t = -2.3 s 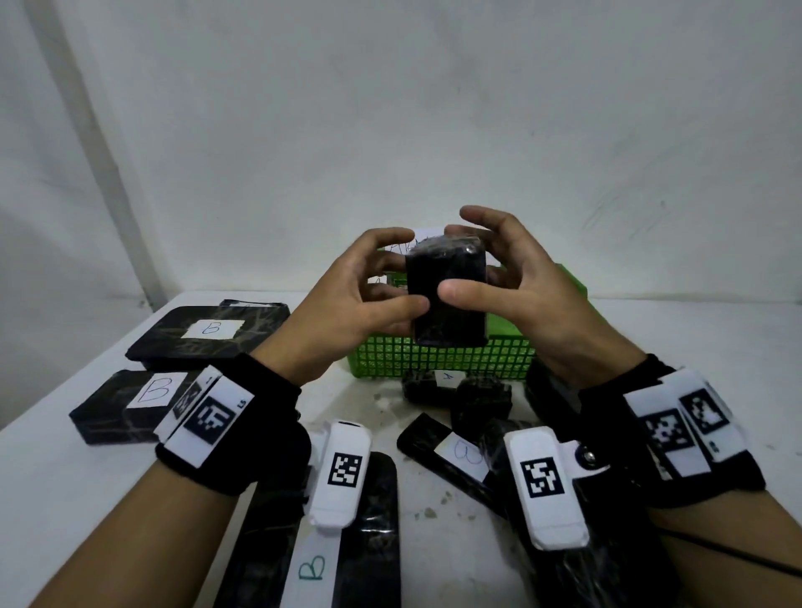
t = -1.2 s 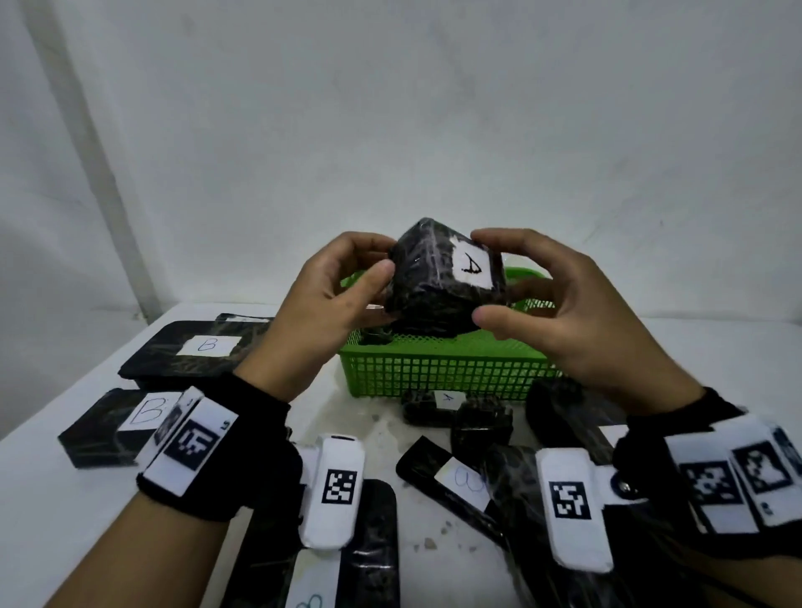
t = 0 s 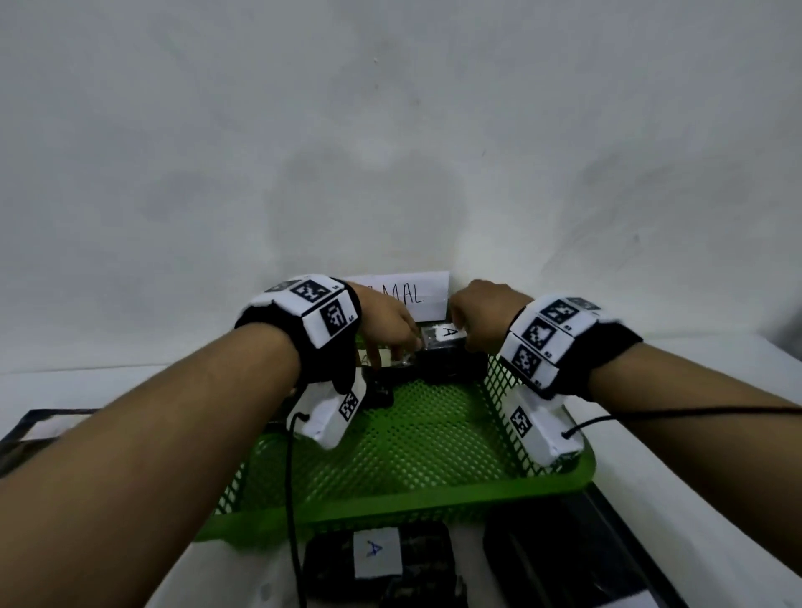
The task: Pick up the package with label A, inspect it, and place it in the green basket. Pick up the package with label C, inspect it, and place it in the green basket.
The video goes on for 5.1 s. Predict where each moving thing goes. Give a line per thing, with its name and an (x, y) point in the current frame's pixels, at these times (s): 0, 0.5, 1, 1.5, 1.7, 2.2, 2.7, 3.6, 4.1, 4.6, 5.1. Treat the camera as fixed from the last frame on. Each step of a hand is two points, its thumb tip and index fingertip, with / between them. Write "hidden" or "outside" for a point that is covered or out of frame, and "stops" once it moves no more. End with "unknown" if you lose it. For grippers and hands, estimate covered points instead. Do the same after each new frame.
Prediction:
small black package with cream label C: (426, 597) (426, 597) (426, 597) (413, 597) (451, 544) (313, 504) (261, 503) (308, 515) (328, 500) (328, 497) (328, 468)
left hand: (419, 341)/(414, 349) (408, 325)/(402, 331) (398, 424)/(396, 425) (398, 606)/outside (394, 581)/(432, 595) (281, 594)/(284, 511) (236, 580)/(214, 539) outside/(272, 499) (270, 577)/(277, 478) (297, 565)/(290, 533) (256, 574)/(265, 483)
right hand: (469, 335)/(460, 322) (465, 335)/(464, 316) (432, 477)/(476, 474) outside/(440, 598) outside/(451, 512) outside/(287, 523) (310, 575)/(269, 525) (282, 602)/(286, 507) (299, 574)/(300, 493) (301, 552)/(347, 522) (329, 516)/(319, 488)

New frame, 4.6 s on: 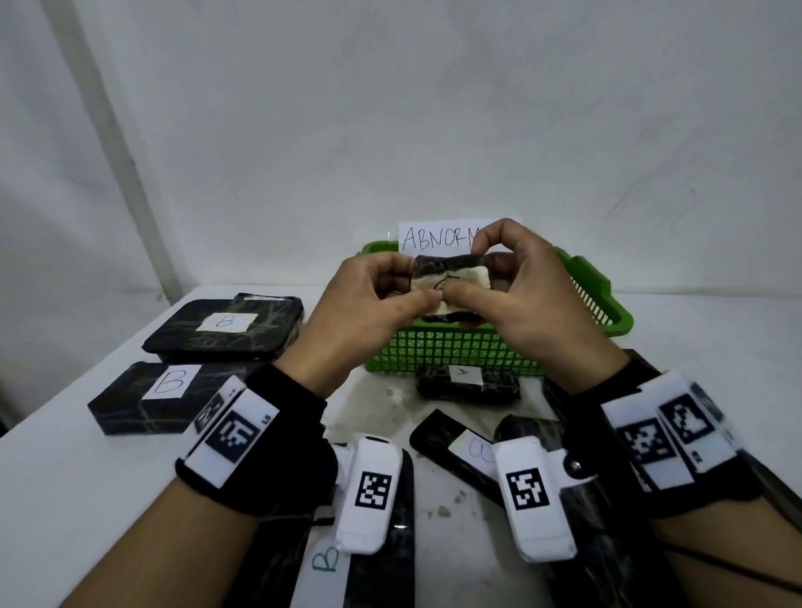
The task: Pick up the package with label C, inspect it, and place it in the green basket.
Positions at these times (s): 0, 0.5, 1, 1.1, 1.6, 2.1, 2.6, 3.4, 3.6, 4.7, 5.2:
small black package with cream label C: (449, 287) (451, 265) (466, 275) (457, 282) (462, 276) (451, 280) (462, 273) (467, 285) (453, 279) (447, 281) (468, 283)
left hand: (438, 296)/(436, 278) (426, 276)/(431, 235) (441, 272)/(446, 256) (435, 268)/(435, 251) (437, 270)/(442, 230) (439, 297)/(443, 252) (433, 281)/(449, 240) (427, 292)/(440, 240) (418, 285)/(427, 244) (431, 250)/(435, 276) (453, 315)/(440, 261)
right hand: (442, 287)/(470, 260) (459, 261)/(448, 268) (461, 267)/(468, 251) (453, 278)/(462, 247) (466, 270)/(472, 256) (457, 256)/(442, 255) (463, 283)/(474, 243) (463, 289)/(475, 262) (455, 278)/(463, 251) (448, 306)/(454, 241) (461, 285)/(463, 237)

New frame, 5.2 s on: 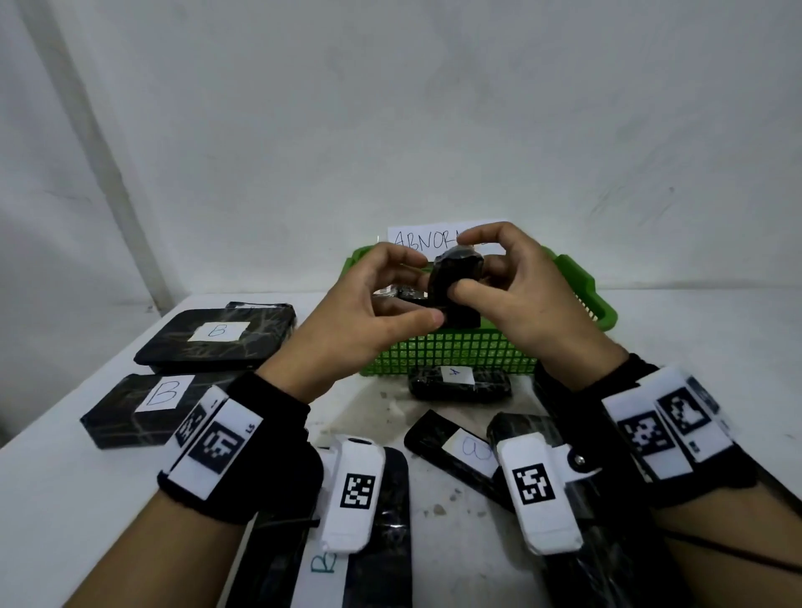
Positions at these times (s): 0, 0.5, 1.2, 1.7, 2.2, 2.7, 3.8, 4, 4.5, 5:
small black package with cream label C: (454, 286) (442, 277) (437, 289) (451, 293) (442, 285) (440, 284) (468, 233) (473, 283) (480, 301) (470, 295)
left hand: (441, 317)/(427, 265) (430, 316)/(425, 252) (424, 265)/(421, 271) (451, 307)/(434, 260) (425, 313)/(429, 262) (428, 301)/(423, 258) (459, 218)/(459, 213) (452, 222)/(455, 223) (448, 214)/(454, 218) (449, 221)/(455, 231)
right hand: (448, 288)/(449, 241) (458, 264)/(440, 250) (434, 300)/(441, 246) (449, 289)/(441, 253) (446, 279)/(440, 266) (433, 281)/(436, 269) (464, 238)/(466, 223) (464, 275)/(486, 263) (462, 306)/(488, 298) (473, 313)/(481, 293)

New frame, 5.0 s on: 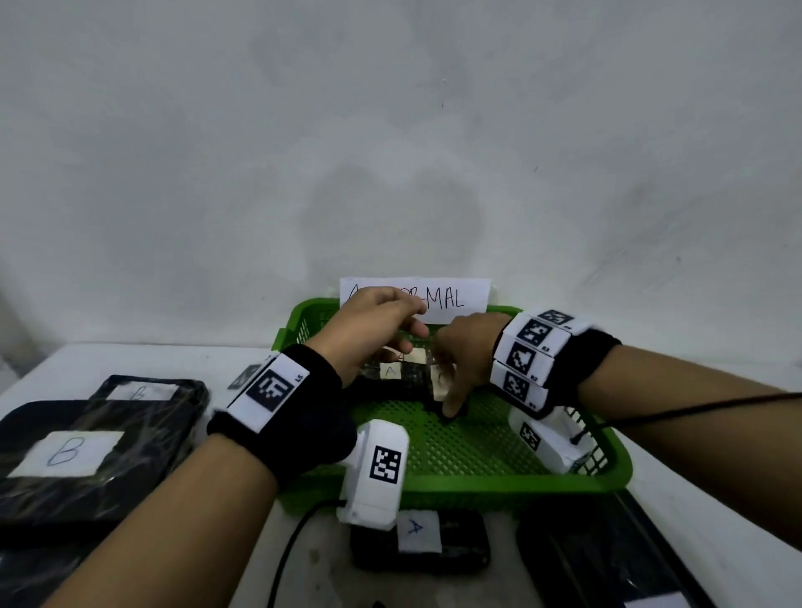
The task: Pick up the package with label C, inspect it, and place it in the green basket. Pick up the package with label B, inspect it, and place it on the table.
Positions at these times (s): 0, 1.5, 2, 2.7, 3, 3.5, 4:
small black package with cream label C: (440, 382) (454, 475) stops
large flat black package with green B label: hidden outside (356, 514) (438, 493) (460, 533) (484, 559) (477, 556)
left hand: (419, 298)/(426, 312) outside (273, 484)/(261, 375) (385, 465)/(359, 406) (397, 499)/(379, 412) (380, 447)/(372, 446) (393, 457)/(363, 412)
right hand: (443, 414)/(453, 378) outside (460, 443)/(446, 374) (468, 481)/(508, 386) (499, 526)/(535, 382) (541, 508)/(544, 464) (510, 543)/(537, 459)

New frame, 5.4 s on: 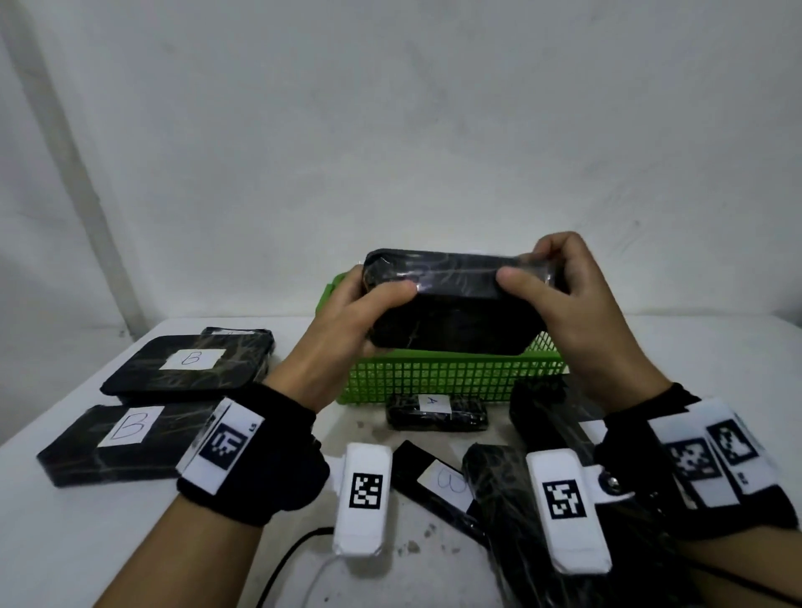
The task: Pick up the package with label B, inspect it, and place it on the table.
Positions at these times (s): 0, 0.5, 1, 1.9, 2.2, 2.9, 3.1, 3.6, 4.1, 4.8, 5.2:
large flat black package with green B label: (459, 300) (460, 296) (445, 283) (448, 288) (456, 315) (473, 280) (479, 294) (446, 294) (455, 287) (429, 308) (519, 246)
left hand: (417, 286)/(413, 275) (373, 242)/(418, 280) (401, 293)/(373, 243) (369, 248)/(467, 283) (444, 275)/(464, 302) (456, 332)/(448, 267) (468, 361)/(457, 277) (446, 314)/(416, 235) (457, 364)/(438, 220) (463, 323)/(436, 242) (460, 345)/(464, 273)
right hand: (497, 269)/(529, 261) (491, 284)/(526, 253) (478, 313)/(498, 269) (492, 270)/(500, 262) (508, 270)/(510, 199) (474, 278)/(499, 210) (477, 308)/(492, 228) (456, 318)/(456, 226) (483, 313)/(482, 206) (473, 271)/(456, 242) (525, 248)/(511, 225)

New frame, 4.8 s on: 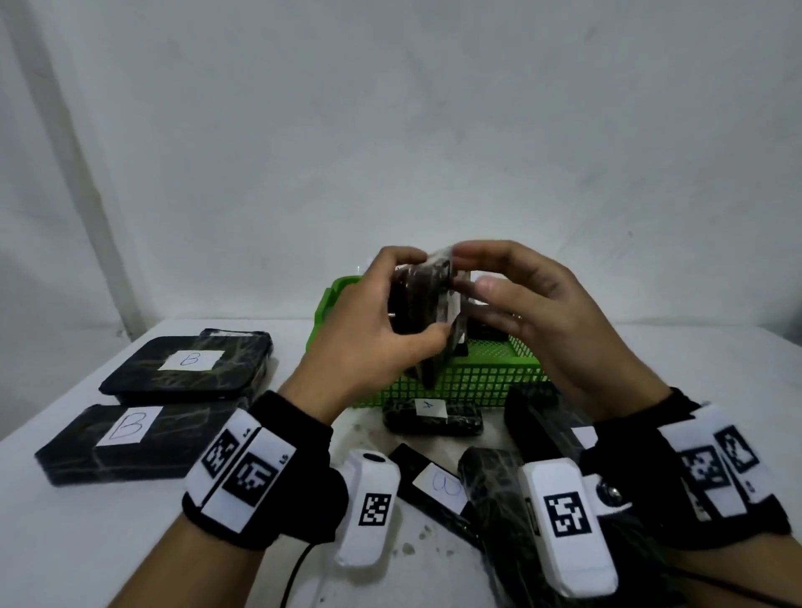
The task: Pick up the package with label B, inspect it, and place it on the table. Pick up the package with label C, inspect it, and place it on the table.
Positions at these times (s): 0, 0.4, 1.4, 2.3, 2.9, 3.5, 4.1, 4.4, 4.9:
large flat black package with green B label: (429, 313) (516, 256) (425, 283) (105, 525) (63, 524) stops
slim black package labeled B: (440, 490) (440, 490) (440, 490) (440, 490) (440, 490) (414, 446) (369, 368) (383, 355) (436, 295)
long black plastic-wrapped package: (514, 549) (514, 549) (514, 549) (514, 549) (514, 549) (514, 549) (402, 507) (403, 472) (424, 470)
left hand: (461, 329)/(436, 250) (457, 351)/(463, 281) (339, 254)/(359, 237) (58, 511)/(26, 488) (393, 435)/(372, 423) (409, 421)/(391, 406) (357, 356)/(333, 348) (384, 364)/(373, 335) (442, 307)/(440, 312)
right hand: (471, 279)/(455, 250) (522, 258)/(509, 234) (498, 266)/(508, 237) (158, 531)/(196, 489) (414, 488)/(439, 469) (438, 457)/(447, 431) (414, 404)/(467, 417) (448, 405)/(484, 422) (446, 338)/(453, 327)

